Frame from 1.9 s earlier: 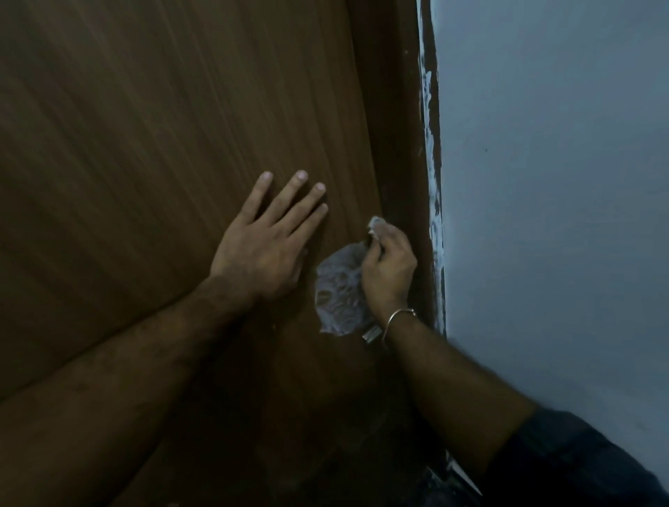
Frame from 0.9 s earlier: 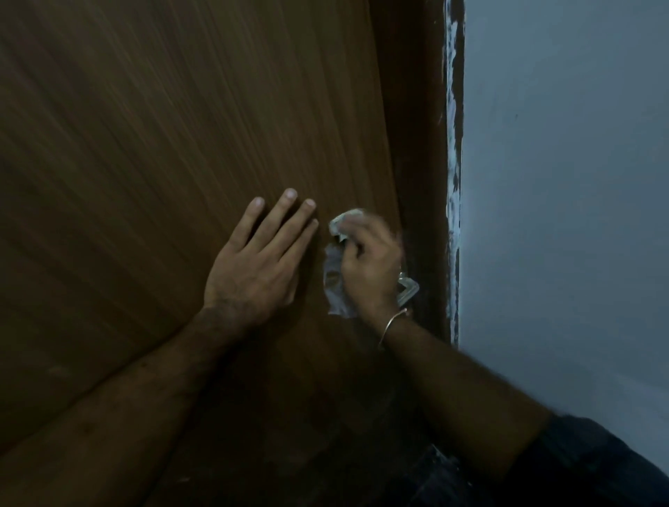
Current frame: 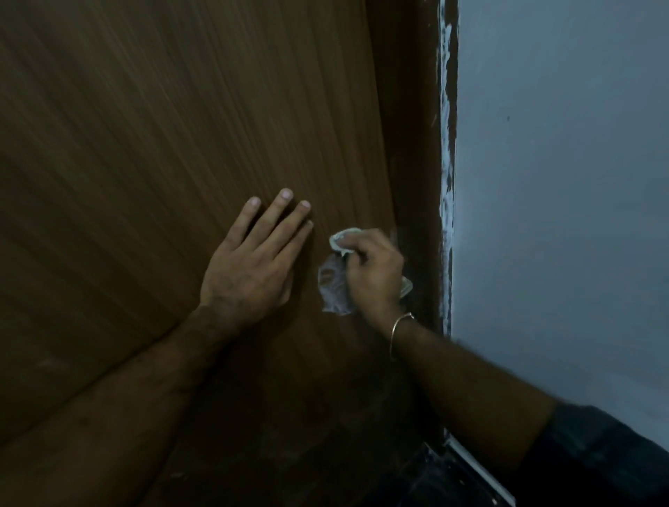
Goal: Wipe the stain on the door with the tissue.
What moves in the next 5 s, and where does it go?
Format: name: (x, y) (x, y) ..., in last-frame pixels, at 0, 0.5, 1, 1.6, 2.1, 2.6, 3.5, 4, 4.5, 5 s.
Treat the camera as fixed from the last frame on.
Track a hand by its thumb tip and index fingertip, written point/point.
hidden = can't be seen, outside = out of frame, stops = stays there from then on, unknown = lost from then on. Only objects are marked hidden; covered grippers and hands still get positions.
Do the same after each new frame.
crumpled white tissue: (343, 240) (320, 234) (329, 319) (323, 301) (347, 317) (337, 320) (336, 242) (329, 276) (372, 222) (387, 228)
left hand: (287, 264)/(299, 216) (287, 266)/(301, 217) (286, 265)/(299, 217) (293, 268)/(304, 220) (293, 266)/(304, 220) (294, 265)/(302, 220) (300, 270)/(303, 222) (295, 273)/(303, 223) (298, 275)/(311, 225) (298, 274)/(312, 224)
right hand: (359, 249)/(346, 239) (329, 251)/(314, 237) (341, 321)/(327, 312) (312, 322)/(318, 295) (333, 327)/(353, 305) (317, 340)/(339, 309) (304, 275)/(333, 238) (308, 311)/(322, 274) (358, 238)/(375, 213) (362, 235)/(389, 227)

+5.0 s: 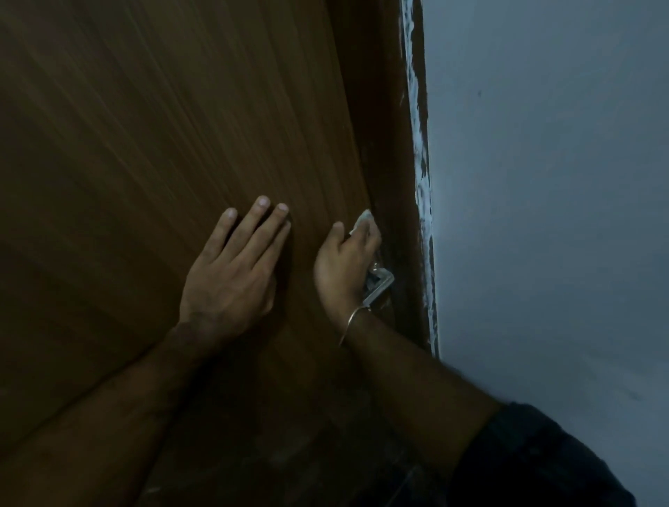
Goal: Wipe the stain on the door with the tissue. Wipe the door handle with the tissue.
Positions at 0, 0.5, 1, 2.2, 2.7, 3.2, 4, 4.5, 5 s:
crumpled white tissue: (363, 220) (343, 240) (319, 310) (357, 297) (377, 297) (398, 296) (376, 282) (353, 359) (367, 335)
left hand: (268, 273)/(279, 219) (267, 272)/(278, 219) (274, 276)/(281, 224) (291, 289)/(297, 241) unknown
right hand: (336, 228)/(366, 218) (321, 255)/(348, 234) (302, 342)/(322, 299) (334, 337)/(346, 317) unknown

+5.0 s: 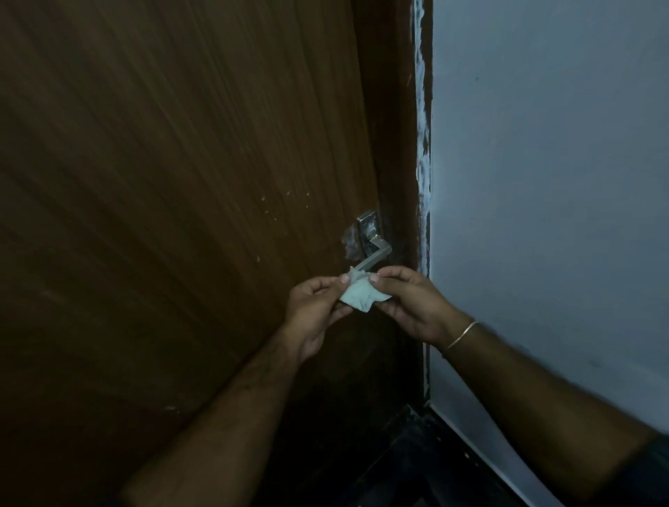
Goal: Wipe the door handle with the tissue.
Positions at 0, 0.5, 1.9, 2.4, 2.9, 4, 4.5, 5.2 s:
crumpled white tissue: (362, 291) (364, 277) (375, 237) (380, 248) (341, 278) (375, 218) (374, 236) (364, 235)
left hand: (349, 279)/(351, 282) (358, 285)/(360, 281) (330, 301)/(336, 305) (329, 304)/(334, 308) (327, 294)/(333, 290) (346, 272)/(354, 266) stops
right hand: (371, 280)/(373, 273) (374, 278)/(372, 266) (374, 261)/(378, 237) (366, 289)/(364, 250) (343, 291)/(334, 277) (379, 227)/(379, 213) (380, 241)/(376, 231) (373, 235)/(365, 232)

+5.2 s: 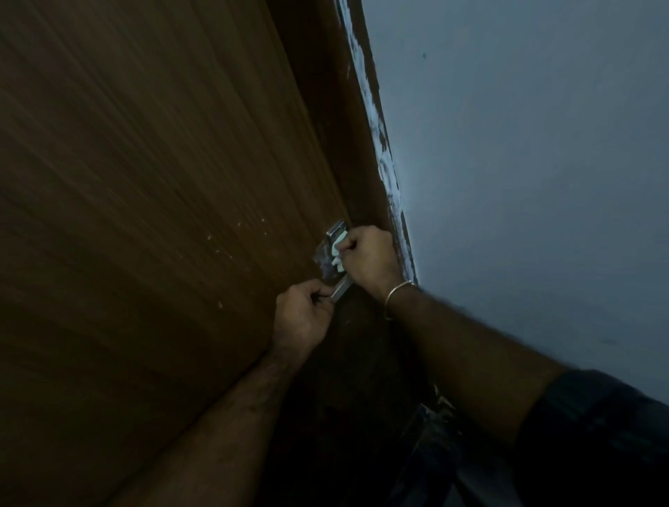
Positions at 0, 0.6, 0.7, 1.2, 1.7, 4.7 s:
crumpled white tissue: (339, 250) (335, 238) (337, 217) (340, 219) (340, 236) (342, 275)
right hand: (348, 248)/(339, 246) (345, 245)/(336, 239) (344, 226)/(336, 219) (351, 228)/(342, 220) (346, 246)/(341, 235) (339, 292)/(336, 281)

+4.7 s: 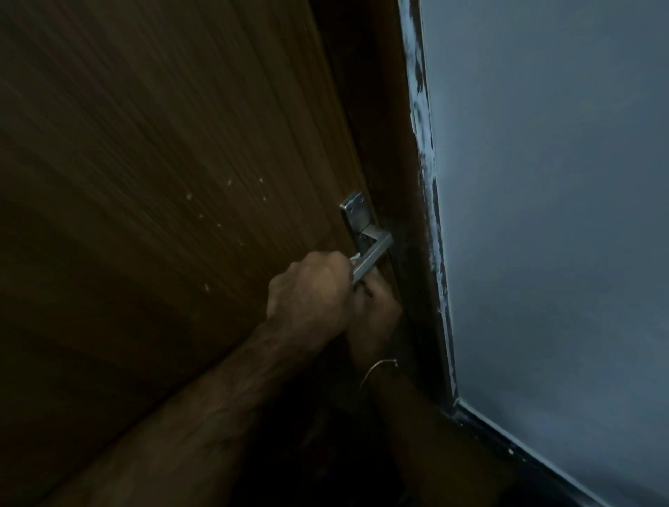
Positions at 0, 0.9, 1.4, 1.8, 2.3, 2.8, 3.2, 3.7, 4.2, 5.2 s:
crumpled white tissue: (356, 259) (384, 282) (364, 233) (362, 228) (396, 220) (389, 230) (337, 276) (338, 264) (342, 273) (343, 284)
left hand: (356, 284)/(351, 277) (352, 288)/(351, 278) (346, 282)/(345, 270) (341, 280)/(345, 274) (332, 292)/(332, 266) (314, 295)/(322, 280) (311, 273)/(316, 271) (323, 268)/(310, 248) (320, 252)/(313, 231) (327, 272)/(313, 242)
right hand: (352, 280)/(349, 266) (380, 283)/(385, 272) (372, 238)/(365, 227) (365, 230)/(362, 220) (411, 224)/(402, 212) (403, 232)/(392, 223) (348, 276)/(344, 262) (376, 255)/(367, 238) (361, 244)/(349, 240) (361, 294)/(351, 270)

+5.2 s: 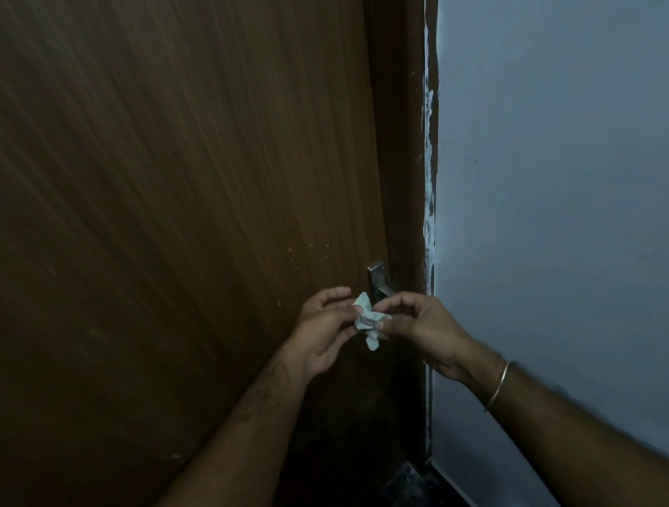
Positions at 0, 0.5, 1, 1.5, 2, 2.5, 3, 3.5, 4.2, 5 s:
crumpled white tissue: (368, 319) (374, 317) (373, 332) (366, 324) (346, 319) (364, 300) (325, 246) (297, 256) (317, 291) (354, 343)
left hand: (360, 309)/(353, 290) (355, 300)/(355, 283) (357, 289)/(356, 276) (353, 317)/(357, 311) (341, 304)/(344, 303) (326, 313)/(320, 300) (255, 305)/(267, 292) (259, 315)/(272, 305) (315, 297)/(315, 277) (359, 319)/(360, 293)
right hand: (378, 326)/(374, 311) (421, 305)/(411, 292) (377, 333)/(371, 299) (369, 310)/(367, 306) (357, 323)/(361, 305) (368, 287)/(367, 282) (332, 246)/(332, 234) (296, 270)/(295, 255) (325, 289)/(316, 284) (364, 335)/(355, 330)

